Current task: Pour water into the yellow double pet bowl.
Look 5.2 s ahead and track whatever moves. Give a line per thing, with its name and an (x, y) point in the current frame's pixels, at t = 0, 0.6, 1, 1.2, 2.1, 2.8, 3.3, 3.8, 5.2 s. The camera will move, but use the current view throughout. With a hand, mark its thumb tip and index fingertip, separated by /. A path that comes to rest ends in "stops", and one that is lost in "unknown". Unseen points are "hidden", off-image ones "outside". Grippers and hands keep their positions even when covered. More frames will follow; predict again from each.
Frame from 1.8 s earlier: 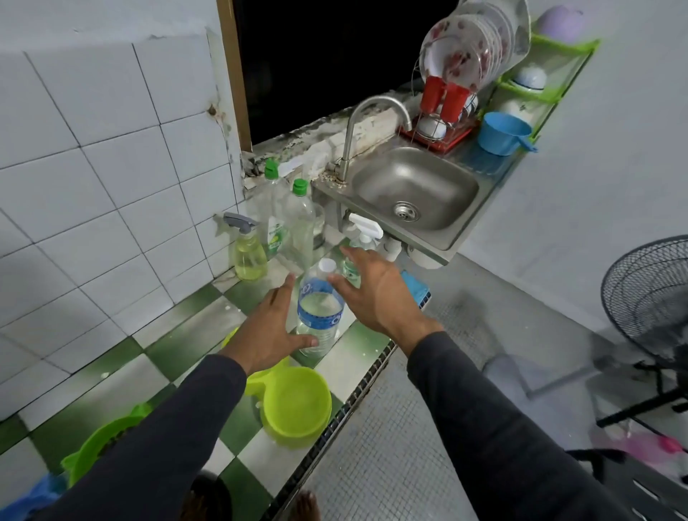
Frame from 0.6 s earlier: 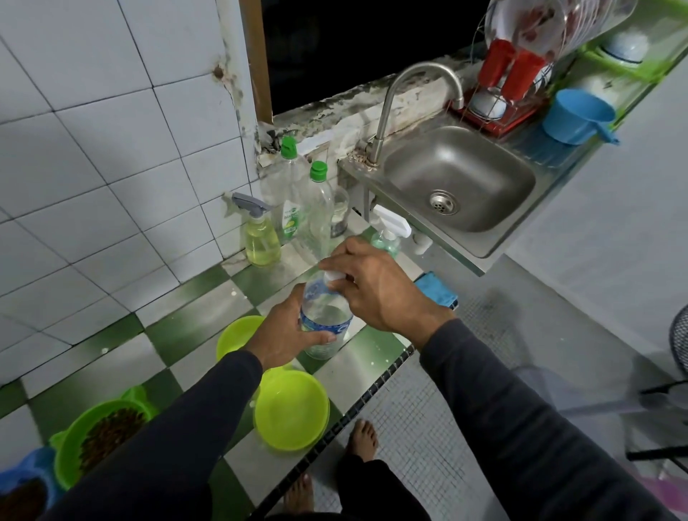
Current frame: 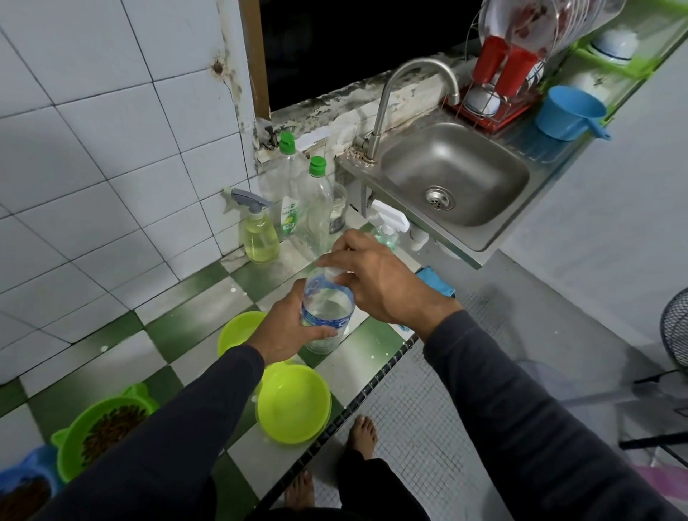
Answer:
white bottle cap: hidden hidden (335, 268) (335, 266) (335, 268) (357, 246) (352, 320) (349, 368) hidden
left hand: (339, 333)/(322, 287) (339, 334)/(323, 287) (340, 333)/(322, 287) (339, 334)/(321, 287) (339, 334)/(321, 285) (338, 334)/(323, 283) (338, 333)/(319, 284) (338, 332)/(319, 284) (330, 296)/(320, 257)
right hand: (341, 281)/(322, 261) (336, 279)/(315, 259) (336, 276)/(325, 261) (321, 282)/(323, 249) (319, 275)/(321, 257) (347, 249)/(343, 233) (356, 366)/(352, 364) (346, 376)/(348, 359) (315, 345)/(333, 309)

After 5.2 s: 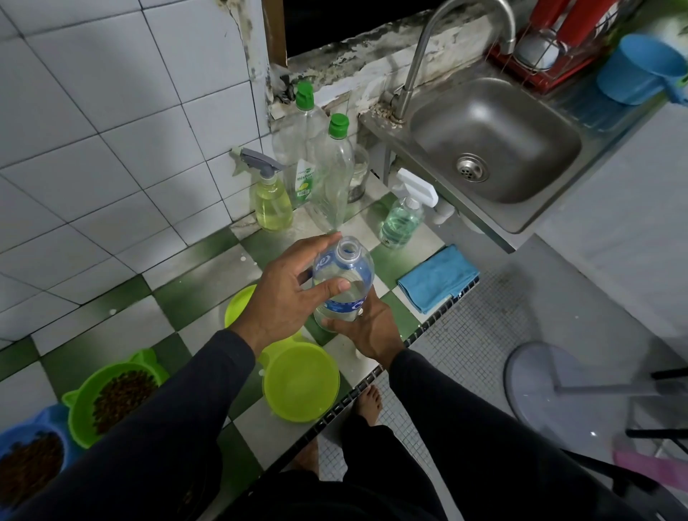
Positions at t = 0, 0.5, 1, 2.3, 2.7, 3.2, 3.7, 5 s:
clear water bottle with blue label: (343, 281) (348, 299) (386, 393) (405, 475) (398, 462) (391, 462) (387, 466) (395, 472)
left hand: (345, 280)/(336, 235) (344, 294)/(333, 239) (390, 402)/(359, 331) (345, 447)/(340, 430) (336, 433)/(337, 423) (327, 424)/(334, 421) (324, 426)/(329, 421) (327, 430)/(335, 420)
right hand: (326, 326)/(347, 288) (326, 344)/(356, 302) (375, 438)/(394, 369) outside/(417, 463) (414, 512)/(414, 454) (409, 507)/(409, 460) (403, 513)/(406, 468) outside/(413, 474)

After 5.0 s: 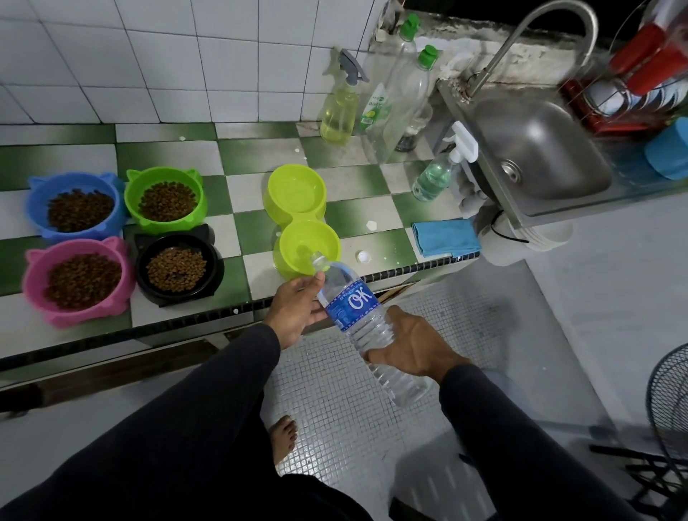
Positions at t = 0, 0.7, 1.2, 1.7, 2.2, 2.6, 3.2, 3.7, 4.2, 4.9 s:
clear water bottle with blue label: (362, 323) (362, 325) (361, 325) (361, 324) (362, 325) (362, 325) (361, 310) (354, 263) (347, 251) (346, 249)
left hand: (322, 273)/(328, 277) (322, 274)/(328, 278) (322, 274)/(326, 279) (321, 273)/(328, 279) (323, 274)/(330, 279) (325, 274)/(330, 281) (327, 262)/(323, 263) (319, 216)/(316, 218) (313, 206)/(314, 210) (309, 205)/(310, 213)
right hand: (362, 351)/(376, 330) (360, 347)/(374, 330) (359, 348)/(374, 331) (359, 347)/(374, 331) (360, 345)/(375, 331) (362, 352)/(374, 333) (360, 340)/(372, 318) (351, 298)/(368, 273) (346, 283)/(362, 261) (348, 278)/(365, 257)

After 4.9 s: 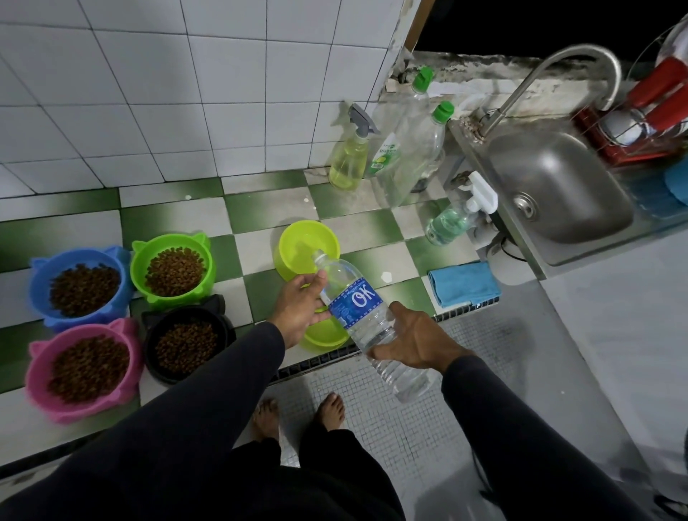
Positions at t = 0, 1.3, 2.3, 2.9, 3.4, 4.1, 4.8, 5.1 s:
clear water bottle with blue label: (365, 321) (368, 317) (371, 319) (370, 318) (371, 319) (370, 312) (392, 240) (403, 235)
left hand: (324, 272)/(324, 279) (324, 269)/(326, 277) (327, 271)/(328, 279) (327, 271)/(330, 279) (327, 272)/(330, 280) (328, 261)/(327, 271) (387, 212)/(375, 189) (412, 208)/(402, 171)
right hand: (370, 358)/(386, 329) (373, 347)/(388, 318) (375, 349)/(389, 320) (375, 349)/(390, 320) (375, 350)/(391, 321) (374, 348)/(390, 317) (380, 294)/(404, 264) (380, 276)/(406, 237)

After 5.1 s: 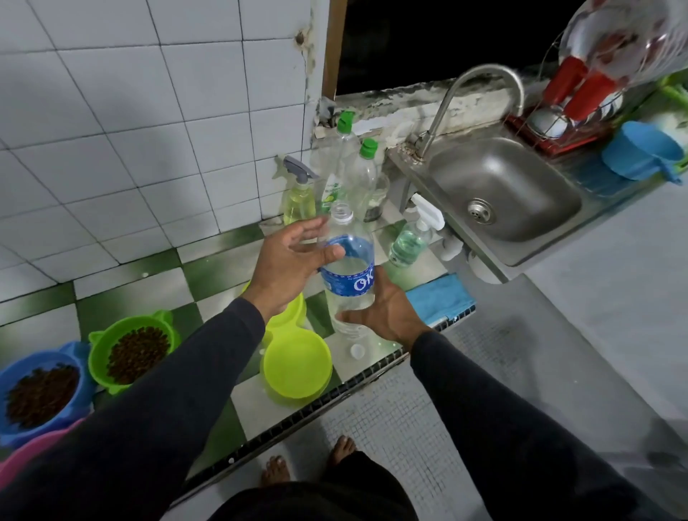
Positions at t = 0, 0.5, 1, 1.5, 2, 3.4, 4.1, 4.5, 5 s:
white bottle cap: (357, 351) (357, 351) (357, 351) (362, 353) (395, 282) (366, 239) stops
left hand: (343, 250)/(328, 216) (359, 272)/(346, 232) (356, 277)/(344, 238) (356, 278)/(344, 238) (354, 280)/(342, 231) (355, 305)/(342, 261) stops
right hand: (338, 317)/(358, 272) (344, 318)/(359, 280) (351, 336)/(365, 309) (358, 359)/(357, 345) (382, 291)/(395, 279) (361, 251)/(353, 225) (354, 257)/(362, 234) (362, 251)/(354, 221) (365, 252)/(350, 226)

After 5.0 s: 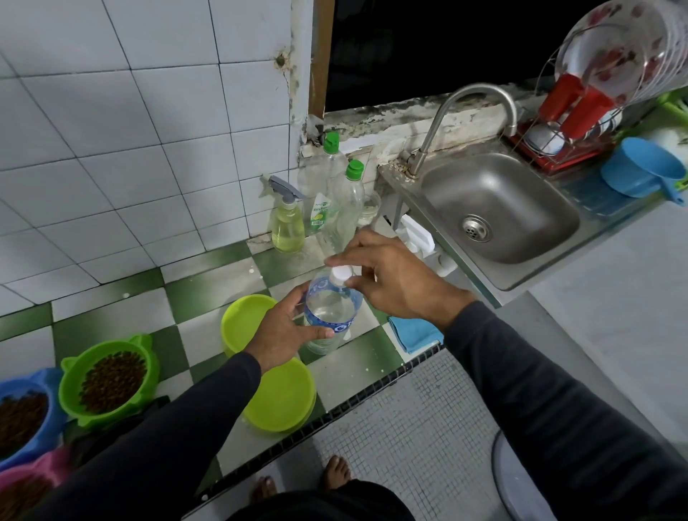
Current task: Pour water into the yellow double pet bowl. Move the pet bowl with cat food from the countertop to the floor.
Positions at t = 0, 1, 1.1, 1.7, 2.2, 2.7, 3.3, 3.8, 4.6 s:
left hand: (335, 333)/(323, 286) (334, 335)/(324, 288) (334, 333)/(322, 286) (335, 335)/(324, 289) (327, 334)/(311, 284) (271, 340)/(259, 300) (187, 471)/(160, 418) outside outside
right hand: (343, 283)/(329, 256) (323, 290)/(352, 269) (327, 293)/(334, 257) (335, 284)/(338, 266) (334, 288)/(339, 252) (306, 324)/(322, 271) (271, 442)/(284, 371) outside/(166, 493) outside/(111, 505)

